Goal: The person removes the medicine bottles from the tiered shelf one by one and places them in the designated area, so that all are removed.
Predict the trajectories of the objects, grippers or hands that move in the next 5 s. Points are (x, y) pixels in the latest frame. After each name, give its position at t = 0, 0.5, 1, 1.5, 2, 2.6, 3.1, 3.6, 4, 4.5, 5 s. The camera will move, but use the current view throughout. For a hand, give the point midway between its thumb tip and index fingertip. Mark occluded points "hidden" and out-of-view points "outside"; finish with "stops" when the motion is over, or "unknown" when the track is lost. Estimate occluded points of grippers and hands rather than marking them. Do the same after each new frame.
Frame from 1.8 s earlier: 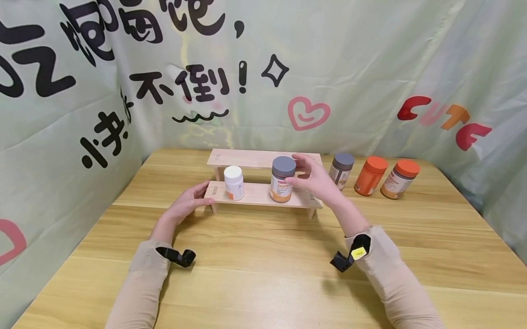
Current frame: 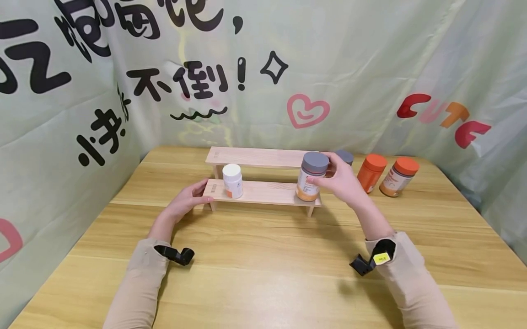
gray-capped bottle with white and orange label: (311, 177) (333, 177) (350, 178) (353, 183) (350, 191) stops
right hand: (316, 166) (339, 166) (358, 167) (362, 173) (358, 182) (355, 184) (358, 181) (362, 169) (353, 161) (318, 158) (275, 165)

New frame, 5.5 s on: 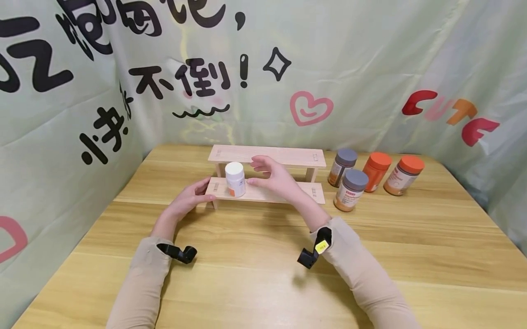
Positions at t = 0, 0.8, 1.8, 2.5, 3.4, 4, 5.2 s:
small white medicine bottle: (236, 179) (235, 180) (243, 183) (270, 179) (329, 162) (358, 163) (396, 178)
right hand: (253, 169) (240, 174) (245, 178) (274, 172) (335, 153) (367, 154) (405, 171)

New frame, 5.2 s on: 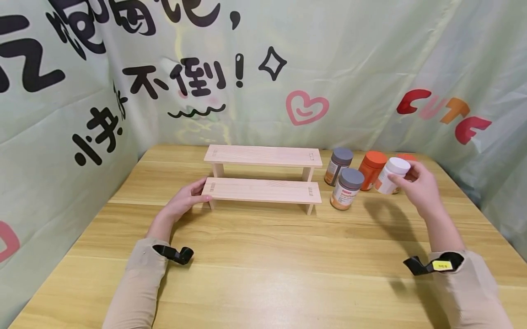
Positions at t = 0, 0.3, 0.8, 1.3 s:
small white medicine bottle: (391, 176) (390, 185) (382, 192) (378, 195)
right hand: (401, 170) (400, 178) (390, 185) (386, 189)

